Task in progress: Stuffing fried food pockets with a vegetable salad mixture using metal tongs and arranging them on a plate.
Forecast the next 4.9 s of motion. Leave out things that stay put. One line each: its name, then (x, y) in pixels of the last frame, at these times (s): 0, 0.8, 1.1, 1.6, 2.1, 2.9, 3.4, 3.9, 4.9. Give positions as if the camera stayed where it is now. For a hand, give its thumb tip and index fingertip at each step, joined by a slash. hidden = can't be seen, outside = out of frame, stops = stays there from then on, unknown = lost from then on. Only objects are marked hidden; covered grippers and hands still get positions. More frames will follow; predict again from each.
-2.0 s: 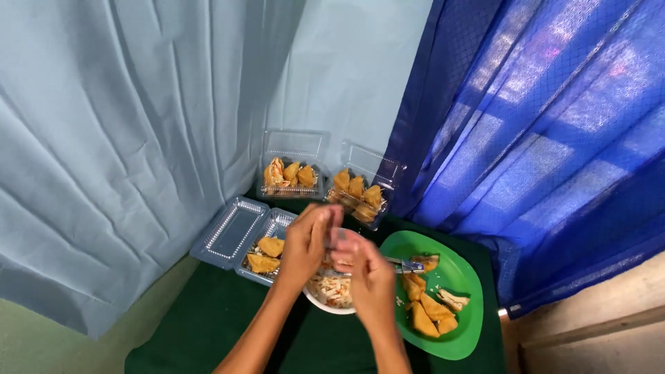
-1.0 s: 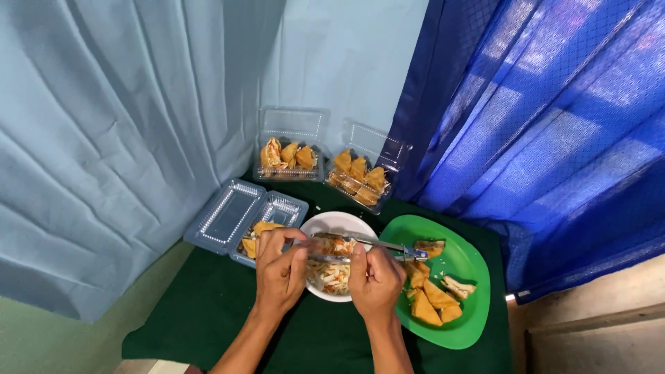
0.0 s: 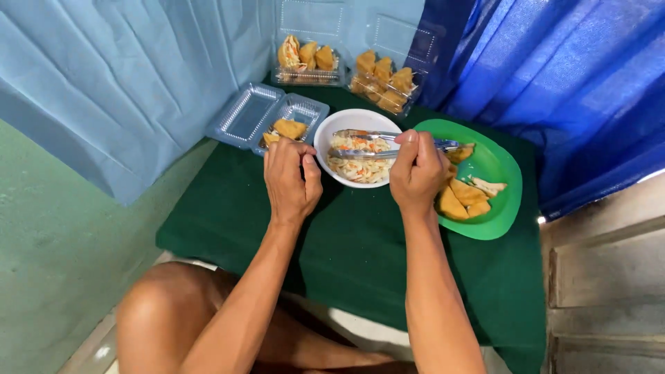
left hand: (308, 154)/(312, 158) (329, 155)/(332, 157) (329, 202)/(321, 209) (333, 210)/(330, 208) (340, 223)/(341, 199) (343, 239)/(352, 204) stops
right hand: (416, 132)/(397, 145) (387, 132)/(373, 147) (349, 214)/(353, 216) (355, 210)/(358, 211) (344, 250)/(346, 223) (360, 229)/(358, 214) (357, 239)/(355, 219) (361, 233)/(353, 208) (361, 233)/(354, 210)

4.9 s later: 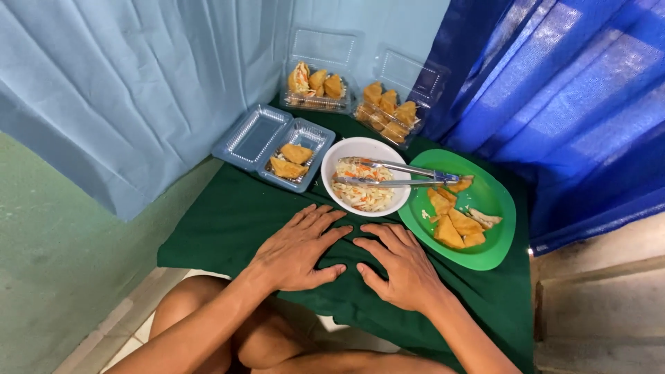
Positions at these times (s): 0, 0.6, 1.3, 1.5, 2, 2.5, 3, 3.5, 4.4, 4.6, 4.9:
metal tongs: (397, 175) (397, 175) (397, 175) (397, 175) (397, 175) (397, 175) (405, 158) (429, 157) (417, 167) stops
left hand: (344, 269)/(352, 229) (342, 275)/(349, 230) (325, 247)/(333, 222) (325, 228)/(333, 218) (349, 158)/(350, 163) (371, 127)/(380, 123) (372, 138)/(382, 132) (374, 138)/(381, 133) (373, 130)/(377, 118) stops
right hand: (360, 264)/(355, 240) (358, 271)/(355, 244) (356, 271)/(353, 245) (348, 246)/(349, 233) (356, 167)/(365, 171) (416, 171)/(424, 158) (415, 170)/(438, 143) (438, 159)/(444, 148) (417, 172)/(435, 160) (427, 171)/(438, 162) (424, 170)/(436, 162)

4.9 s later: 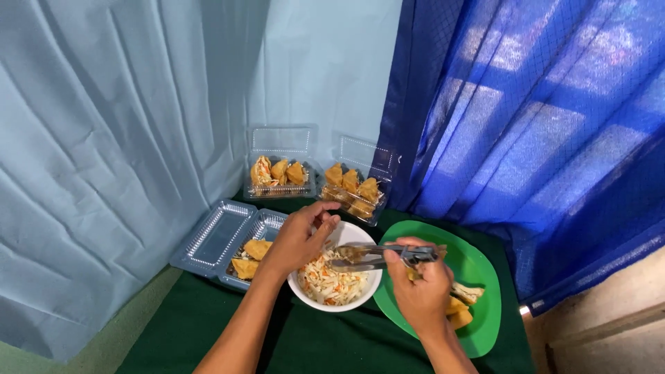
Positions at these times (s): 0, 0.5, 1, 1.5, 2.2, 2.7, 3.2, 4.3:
metal tongs: (382, 257) (385, 252) (378, 252) (410, 260) (386, 259) (371, 259) stops
left hand: (334, 220)/(339, 205) (353, 205)/(353, 218) (348, 215)/(328, 232) (337, 214)/(349, 210) stops
right hand: (388, 254)/(399, 244) (394, 255)/(404, 242) (379, 261)/(396, 238) (421, 253)/(430, 248) (391, 260)/(397, 252) (368, 269)/(380, 250) (384, 259)/(393, 251) (383, 261)/(386, 252)

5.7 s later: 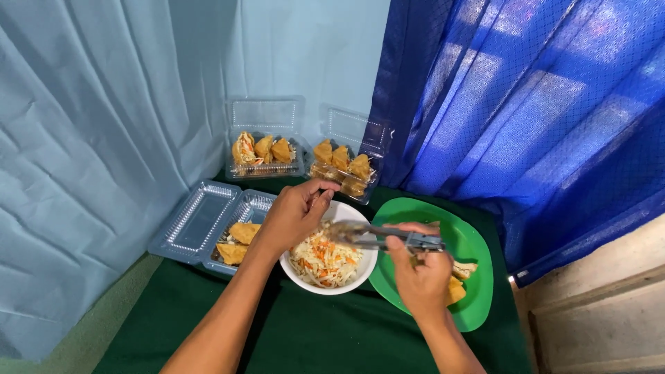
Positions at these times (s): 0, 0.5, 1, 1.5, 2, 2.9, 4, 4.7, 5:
metal tongs: (384, 238) (380, 251) (382, 240) (375, 242) (375, 230) (361, 276) stops
fried tofu pocket: hidden hidden hidden hidden hidden (408, 254) (415, 232) (374, 222) (361, 223)
left hand: (330, 195)/(340, 192) (328, 196)/(338, 191) (327, 196)/(339, 191) (328, 195)/(338, 191) (329, 194)/(340, 191) (342, 204)/(347, 210) (355, 216)/(367, 200) (364, 217)/(355, 226) (361, 221)/(364, 222)
right hand: (389, 241)/(398, 230) (392, 245)/(398, 238) (389, 244)/(398, 231) (386, 248)/(396, 232) (387, 234)/(394, 217) (445, 202)/(435, 205) (427, 237)/(423, 231) (380, 221)/(382, 210) (371, 225)/(367, 208)

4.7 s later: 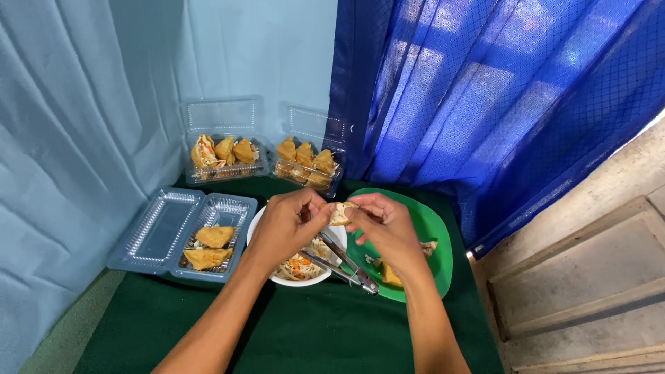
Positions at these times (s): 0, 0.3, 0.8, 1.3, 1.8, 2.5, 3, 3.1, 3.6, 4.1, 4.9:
metal tongs: (339, 262) (339, 262) (339, 262) (339, 262) (339, 262) (339, 262) (339, 262) (339, 262) (339, 262) (339, 262) (311, 258)
fried tofu pocket: (342, 213) (330, 215) (334, 210) (328, 214) (318, 213) (308, 205) (311, 213) (313, 213) (312, 212) (316, 205) (275, 181)
left hand: (332, 209)/(325, 218) (330, 213)/(333, 213) (328, 213)/(330, 192) (326, 215)/(326, 203) (317, 215)/(318, 200) (308, 202)/(308, 195) (313, 214)/(312, 203) (314, 214)/(311, 204) (307, 213)/(307, 203) (314, 219)/(320, 203) (284, 196)/(273, 196)
right hand: (347, 212)/(348, 201) (339, 216)/(334, 200) (345, 214)/(344, 197) (340, 216)/(335, 198) (334, 208)/(331, 200) (320, 206)/(317, 193) (318, 214)/(314, 204) (321, 211)/(318, 205) (320, 209)/(317, 204) (328, 203)/(323, 200) (312, 266)/(313, 234)

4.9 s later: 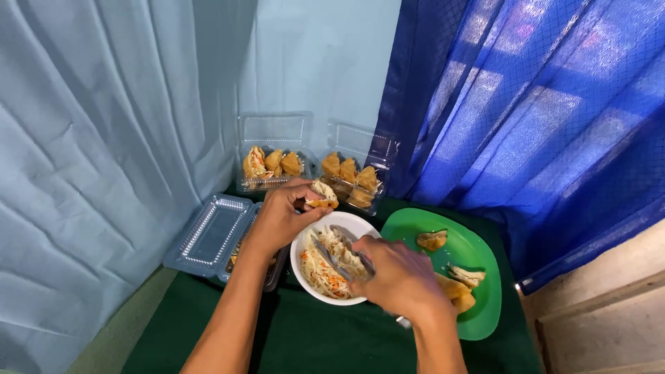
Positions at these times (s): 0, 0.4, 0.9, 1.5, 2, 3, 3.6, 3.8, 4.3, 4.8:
metal tongs: (353, 276) (371, 254) (364, 227) (386, 221) (374, 223) (350, 234) (371, 230) (388, 222) (374, 226) (382, 228)
left hand: (329, 210)/(318, 209) (331, 212)/(321, 210) (333, 208)/(324, 196) (331, 209)/(323, 188) stops
right hand: (353, 284)/(355, 252) (382, 275)/(377, 240) (361, 232)/(379, 192) (384, 220)/(402, 199) (368, 223)/(381, 203) (346, 241)/(354, 217) (367, 234)/(377, 208) (388, 224)/(400, 203) (371, 227)/(382, 207) (379, 226)/(394, 204)

